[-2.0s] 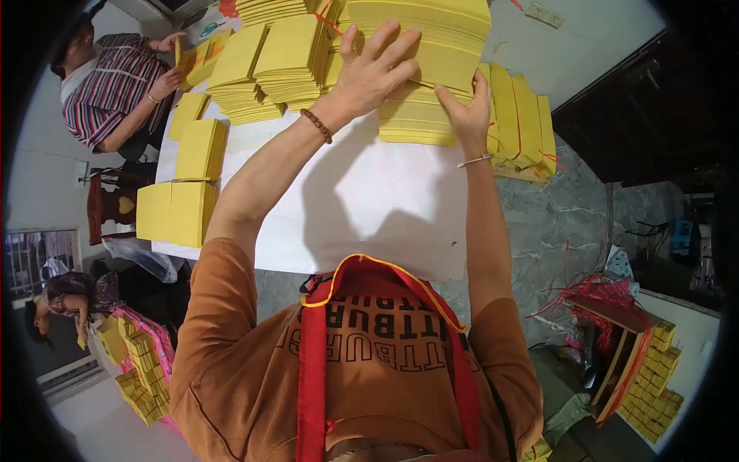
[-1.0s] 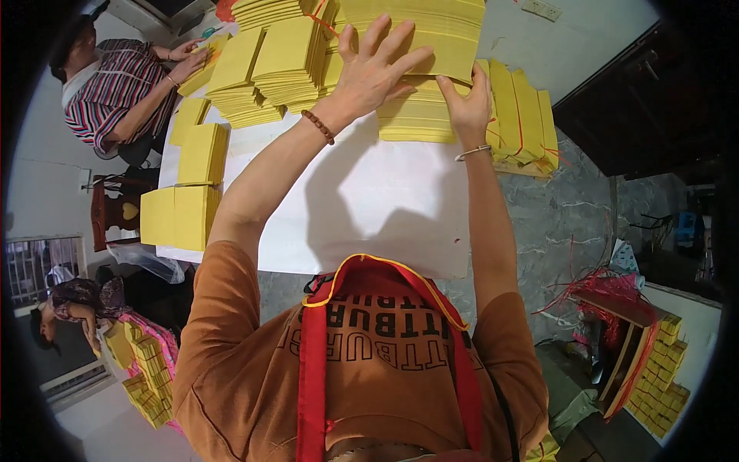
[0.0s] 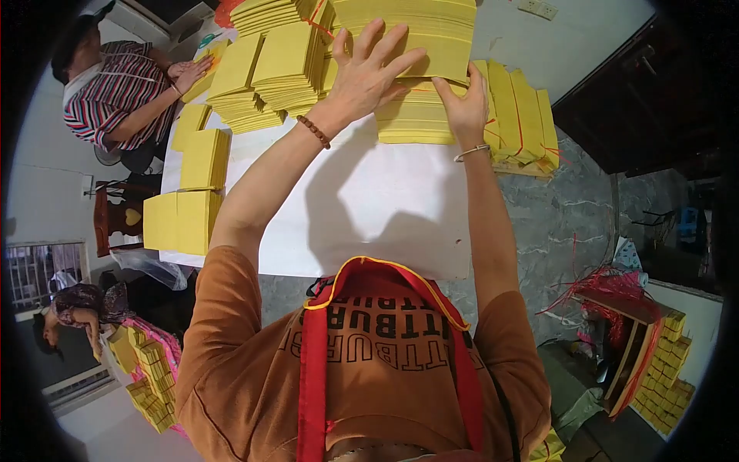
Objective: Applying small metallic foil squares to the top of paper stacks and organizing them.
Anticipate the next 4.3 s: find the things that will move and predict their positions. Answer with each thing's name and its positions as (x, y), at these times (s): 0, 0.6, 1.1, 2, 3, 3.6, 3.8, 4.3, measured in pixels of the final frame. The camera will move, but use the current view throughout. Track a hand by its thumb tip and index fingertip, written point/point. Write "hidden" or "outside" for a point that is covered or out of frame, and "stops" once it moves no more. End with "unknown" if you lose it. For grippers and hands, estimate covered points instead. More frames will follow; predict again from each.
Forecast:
thick stack of yellow foil-topped paper: (413, 32) (409, 31) (410, 31) (411, 15) (389, 13) (320, 30) (269, 116) (373, 198)
red plastic ribbon: (315, 23) (315, 23) (315, 23) outside outside outside (274, 48) (233, 156)
left hand: (405, 90)/(423, 56) (404, 83)/(428, 53) (399, 84)/(428, 49) outside outside (205, 44)/(227, 34) (171, 156)/(201, 127) (320, 234)/(323, 201)

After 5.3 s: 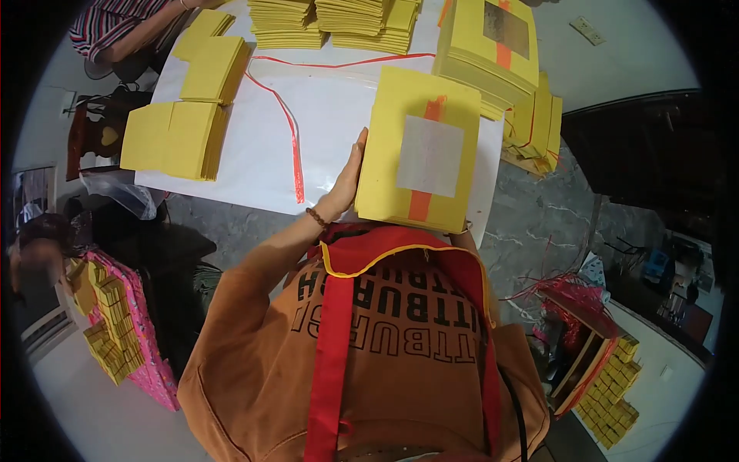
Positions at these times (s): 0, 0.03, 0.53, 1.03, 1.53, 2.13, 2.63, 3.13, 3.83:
red plastic ribbon: (260, 69) (260, 69) (260, 69) (295, 67) (330, 8) (533, 9) (630, 71) (579, 29) (567, 23)
left hand: (361, 147)/(368, 131) (360, 148)/(368, 132) (363, 72)/(387, 65) (348, 75)/(346, 69) outside (638, 34)/(646, 45) (650, 98)/(640, 90) (558, 19)/(556, 16) (560, 25)/(569, 30)
right hand: (454, 173)/(457, 155) (457, 174)/(457, 156) (507, 138)/(485, 109) (516, 129)/(505, 122) (508, 84)/(490, 91) (522, 43)/(516, 37) (567, 31)/(555, 38) (571, 25)/(551, 25) (566, 26)/(569, 24)

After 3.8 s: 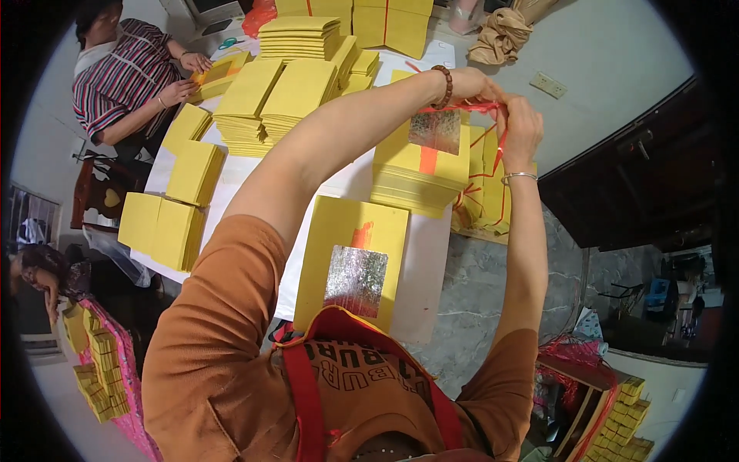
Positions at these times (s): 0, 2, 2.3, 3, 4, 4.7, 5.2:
thick stack of yellow foil-topped paper: (354, 263) (354, 263) (358, 271) (366, 276) (367, 280) (364, 288) (363, 284)
red plastic ribbon: (485, 107) (410, 129) (410, 129) (410, 129) (410, 129) hidden hidden
left hand: (495, 104)/(508, 105) (293, 243)/(298, 228) (311, 252)/(321, 234) (317, 258)/(329, 239) (297, 244)/(318, 223) (314, 291)/(321, 251) (343, 348)/(355, 316)
right hand: (500, 104)/(502, 100) (453, 260)/(436, 250) unknown

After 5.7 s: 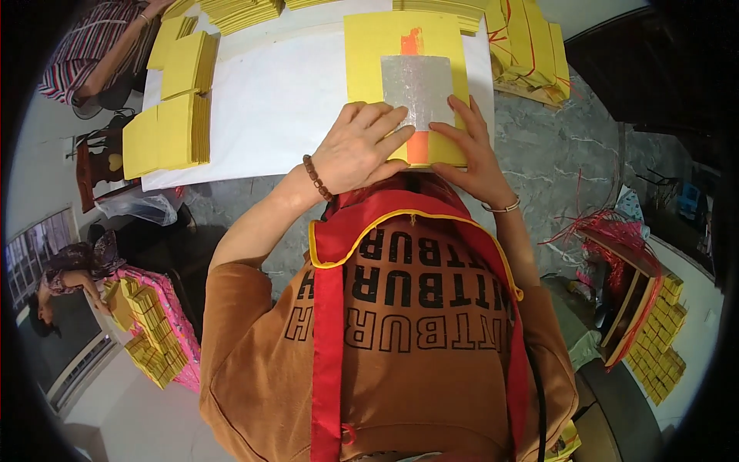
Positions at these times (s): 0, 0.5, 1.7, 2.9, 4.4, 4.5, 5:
thin bunch of yellow paper sheets: (409, 89) (408, 87) (409, 88) (409, 80) (405, 100) (406, 101) (414, 107)
left hand: (398, 164)/(410, 125) (396, 162)/(415, 129) (392, 155)/(396, 143) (389, 138)/(390, 136) (367, 132)/(375, 97) (365, 132)/(376, 100) (377, 142)/(380, 122)
right hand: (433, 167)/(432, 128) (440, 160)/(444, 119) (445, 158)/(448, 126) (448, 139)/(447, 125) (437, 138)/(432, 122) (448, 124)/(449, 108) (451, 147)/(453, 133)

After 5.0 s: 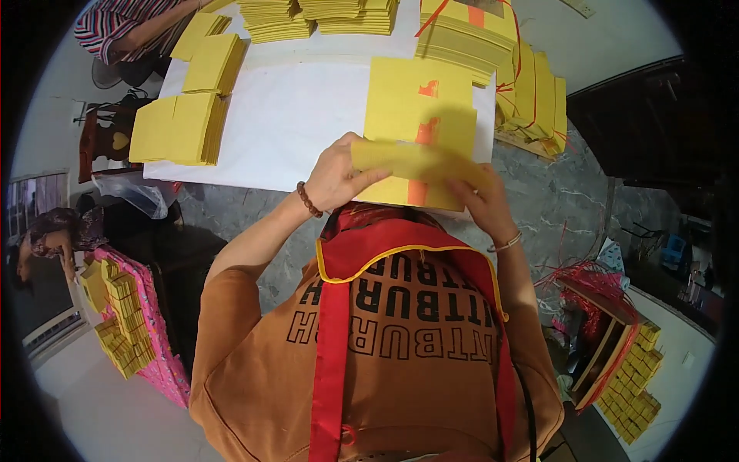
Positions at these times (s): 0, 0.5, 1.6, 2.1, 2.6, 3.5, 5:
thin bunch of yellow paper sheets: (420, 150) (422, 135) (424, 135) (422, 137) (419, 137) (286, 90) (286, 108)
left hand: (382, 177)/(387, 158) (389, 143)/(373, 136) (434, 168)/(436, 119) (424, 161)/(429, 118) (429, 175)/(440, 130) (284, 110)/(288, 84) (395, 196)/(402, 184)
right hand: (448, 191)/(451, 178) (453, 157)/(467, 129) (452, 149)/(460, 134) (409, 201)/(423, 167) (423, 198)/(438, 167) (474, 183)/(481, 159) (447, 168)/(443, 162)

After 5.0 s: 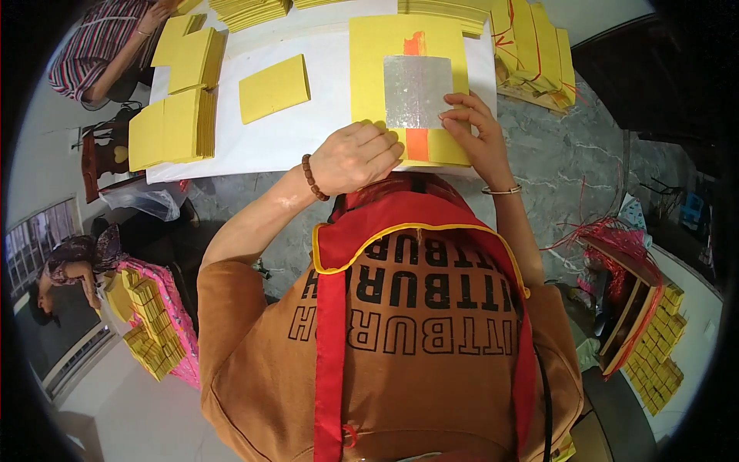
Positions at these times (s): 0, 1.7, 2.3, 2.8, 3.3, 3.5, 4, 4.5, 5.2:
thin bunch of yellow paper sheets: (410, 90) (415, 88) (416, 93) (411, 92) (410, 92) (411, 92) (410, 94) (406, 80) (280, 88)
left hand: (394, 160)/(399, 145) (355, 124)/(382, 101) (368, 101)/(364, 104) (367, 92)/(362, 101) (366, 89)/(350, 73) (414, 100)/(412, 59) (422, 120)/(426, 78) (394, 105)/(410, 73) (294, 111)/(289, 87)
right hand: (448, 124)/(443, 118) (456, 132)/(453, 119) (450, 118)/(451, 100) (449, 108)/(456, 89) (450, 104)/(458, 89) (450, 104)/(457, 89) (420, 161)/(438, 122) (511, 121)/(506, 97) (484, 138)/(482, 123)

